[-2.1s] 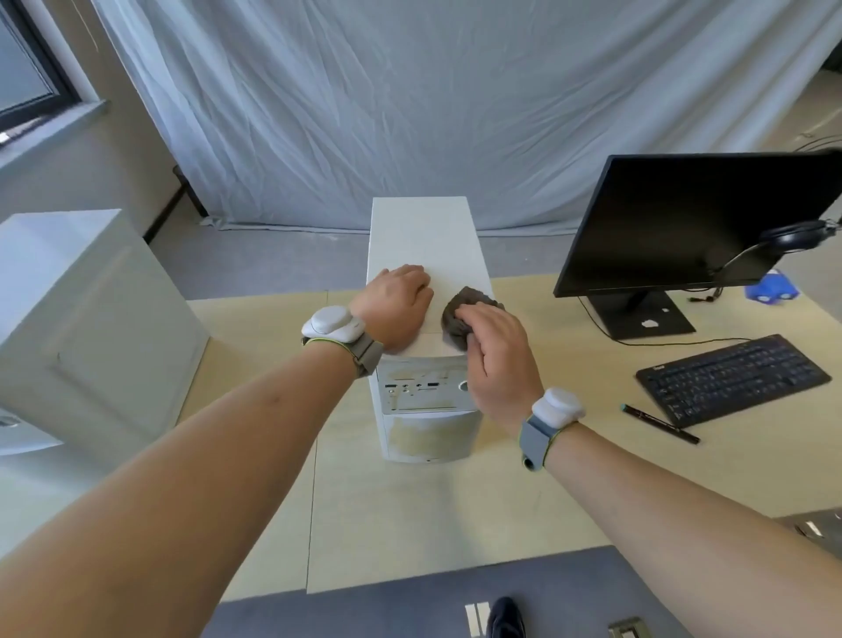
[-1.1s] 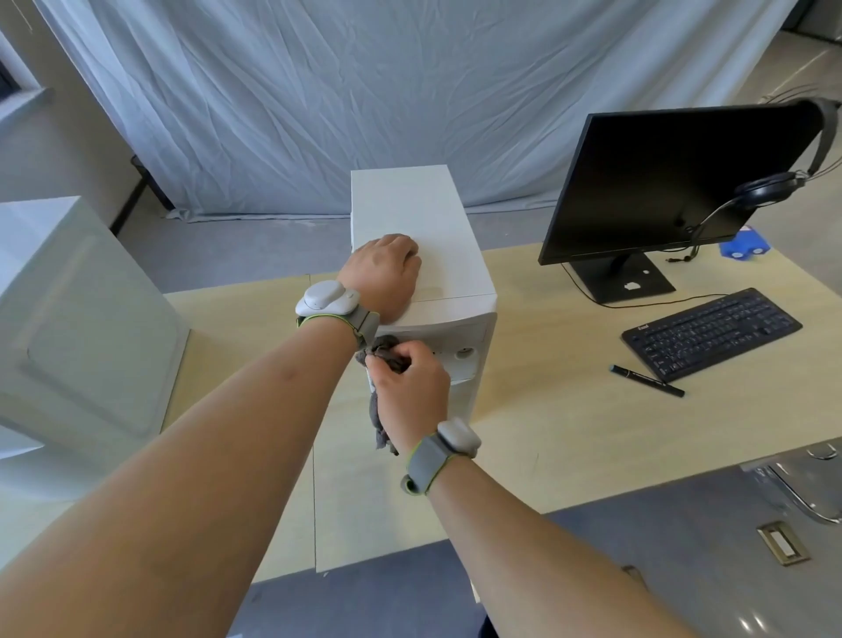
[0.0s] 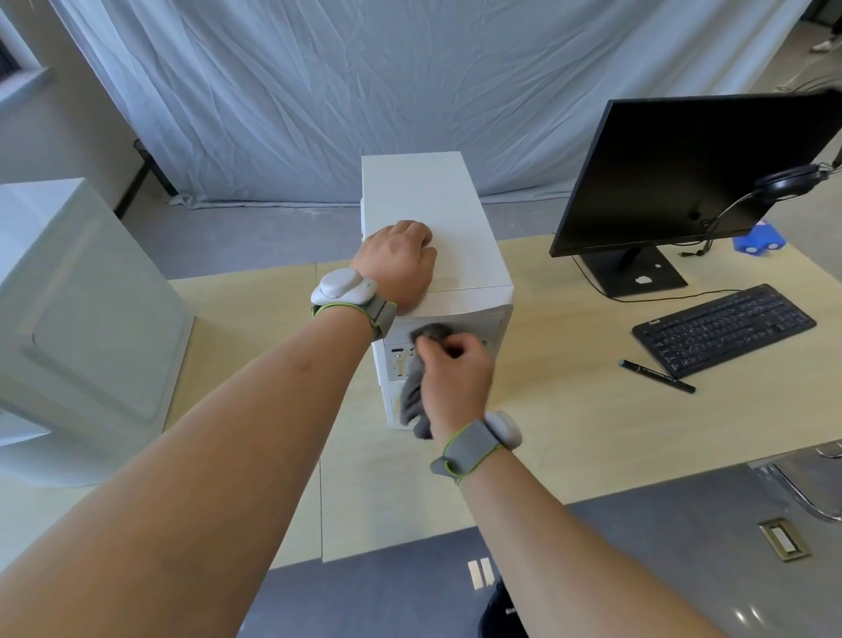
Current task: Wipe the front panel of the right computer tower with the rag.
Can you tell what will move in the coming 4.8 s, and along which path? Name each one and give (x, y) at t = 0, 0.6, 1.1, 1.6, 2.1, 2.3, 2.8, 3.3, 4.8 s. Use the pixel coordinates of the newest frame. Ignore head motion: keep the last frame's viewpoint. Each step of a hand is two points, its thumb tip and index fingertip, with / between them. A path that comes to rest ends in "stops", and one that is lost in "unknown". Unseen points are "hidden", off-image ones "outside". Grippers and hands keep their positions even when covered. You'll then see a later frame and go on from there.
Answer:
dark grey rag: (417, 379) (500, 368) (490, 363) (441, 375) (409, 404) (400, 391) (397, 406) (380, 420) (426, 402)
right hand: (427, 340)/(434, 354) (509, 332)/(511, 340) (509, 327)/(518, 340) (454, 335)/(464, 347) (413, 368)/(421, 378) (407, 353)/(417, 367) (403, 367)/(411, 381) (387, 377)/(404, 395) (457, 371)/(447, 378)

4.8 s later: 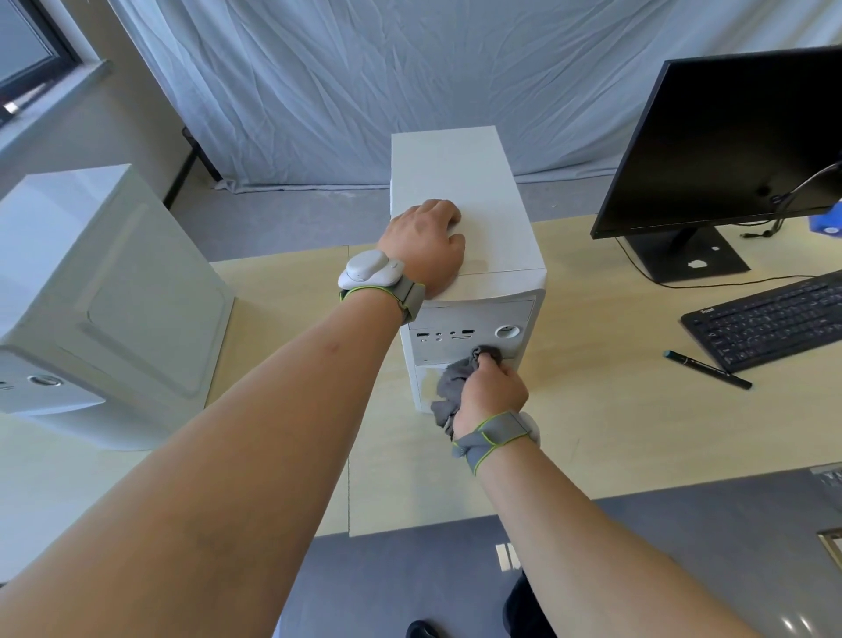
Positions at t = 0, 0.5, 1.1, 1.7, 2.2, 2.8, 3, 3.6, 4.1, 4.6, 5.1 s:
dark grey rag: (453, 388) (473, 381) (497, 372) (513, 341) (478, 353) (542, 349) (541, 354) (524, 393) (449, 368) (492, 367) (443, 374)
left hand: (450, 229)/(453, 215) (451, 232)/(454, 220) (451, 229)/(453, 217) (453, 231)/(454, 222) (450, 232)/(449, 233) (450, 238)/(454, 224) stops

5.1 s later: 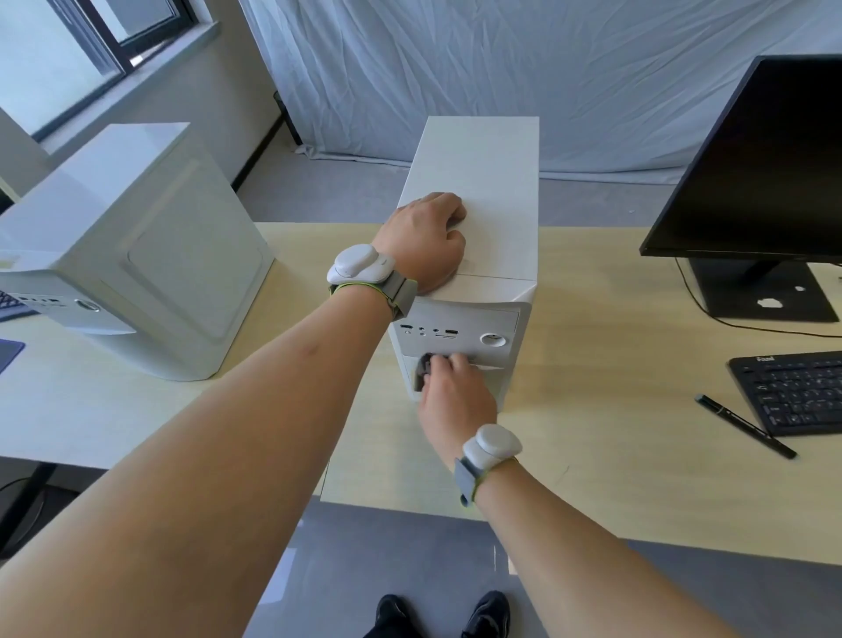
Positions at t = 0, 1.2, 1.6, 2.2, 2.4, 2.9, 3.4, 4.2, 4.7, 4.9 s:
dark grey rag: (425, 370) (468, 403) (478, 405) (460, 424) (456, 449) (471, 398) (439, 426) (380, 397) (394, 404) (380, 431)
left hand: (445, 233)/(456, 221) (446, 232)/(457, 223) (445, 233)/(457, 222) (447, 216)/(452, 205) (441, 219)/(433, 243) (446, 251)/(444, 248) stops
right hand: (434, 381)/(436, 376) (486, 374)/(484, 375) (502, 375)/(499, 381) (478, 399)/(477, 403) (466, 411)/(454, 431) (494, 373)/(497, 378) (453, 391)/(456, 391) (394, 376)/(403, 374) (407, 384)/(407, 385) (398, 406)/(402, 407)

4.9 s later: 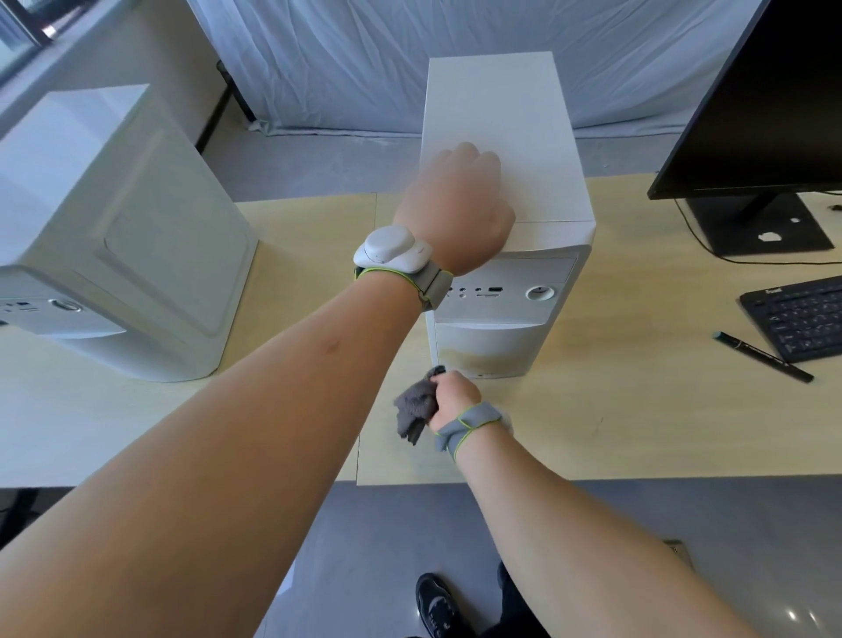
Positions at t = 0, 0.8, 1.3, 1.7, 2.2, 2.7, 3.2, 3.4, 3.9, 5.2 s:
dark grey rag: (416, 405) (440, 401) (439, 370) (460, 417) (447, 401) (460, 386) (449, 380) (452, 379) (436, 379) (472, 392)
right hand: (431, 378)/(436, 378) (449, 392)/(448, 386) (451, 371)/(440, 356) (443, 413)/(456, 405) (478, 415)/(465, 379) (460, 395)/(467, 403) (455, 373)/(457, 376) (459, 368)/(462, 366) (438, 371)/(439, 369) (481, 380)/(485, 378)

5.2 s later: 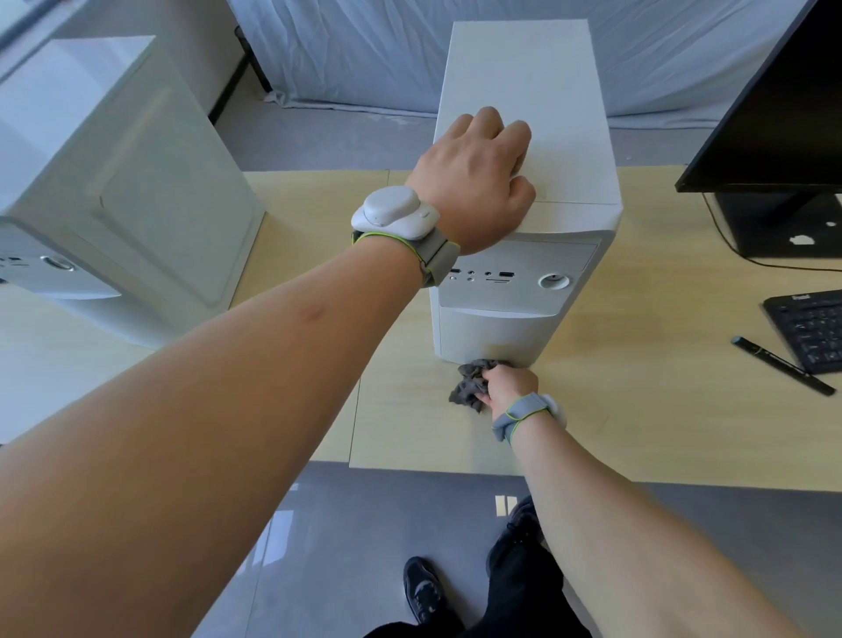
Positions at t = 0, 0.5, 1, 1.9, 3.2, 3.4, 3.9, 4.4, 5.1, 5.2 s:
dark grey rag: (474, 381) (494, 343) (480, 382) (514, 395) (579, 259) (537, 320) (459, 311) (461, 311) (468, 323) (467, 310)
right hand: (484, 370)/(488, 368) (509, 340)/(505, 330) (494, 376)/(502, 370) (522, 389)/(524, 387) (565, 264)/(587, 264) (526, 323)/(543, 319) (450, 309)/(468, 315) (446, 308)/(465, 316) (470, 319)/(478, 323) (469, 302)/(476, 307)

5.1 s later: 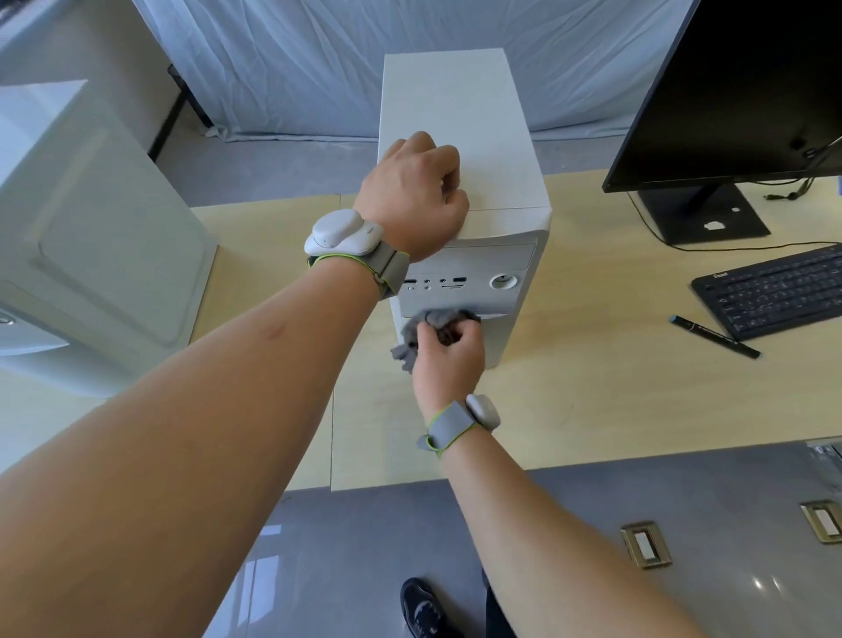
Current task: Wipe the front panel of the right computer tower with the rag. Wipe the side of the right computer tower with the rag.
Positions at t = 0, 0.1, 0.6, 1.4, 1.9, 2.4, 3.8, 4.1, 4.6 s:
dark grey rag: (432, 330) (428, 318) (442, 361) (384, 368) (423, 354) (473, 284) (565, 247) (605, 218) (636, 160)
white computer tower with stains: (460, 213) (460, 213) (460, 213) (460, 213) (460, 213) (460, 208) (486, 174) (481, 176) (489, 180)
left hand: (448, 189)/(446, 191) (448, 190)/(446, 190) (450, 189)/(449, 190) (449, 190)/(449, 191) (448, 189)/(447, 189) (473, 181)/(464, 166) (386, 108)/(361, 103) (392, 125)/(348, 136) (348, 114)/(341, 139)
right hand: (433, 326)/(441, 329) (430, 310)/(437, 314) (468, 344)/(469, 335) (406, 344)/(415, 348) (445, 339)/(450, 338) (510, 214)/(510, 256) (590, 161)/(596, 176) (611, 151)/(615, 150) (625, 98)/(625, 119)

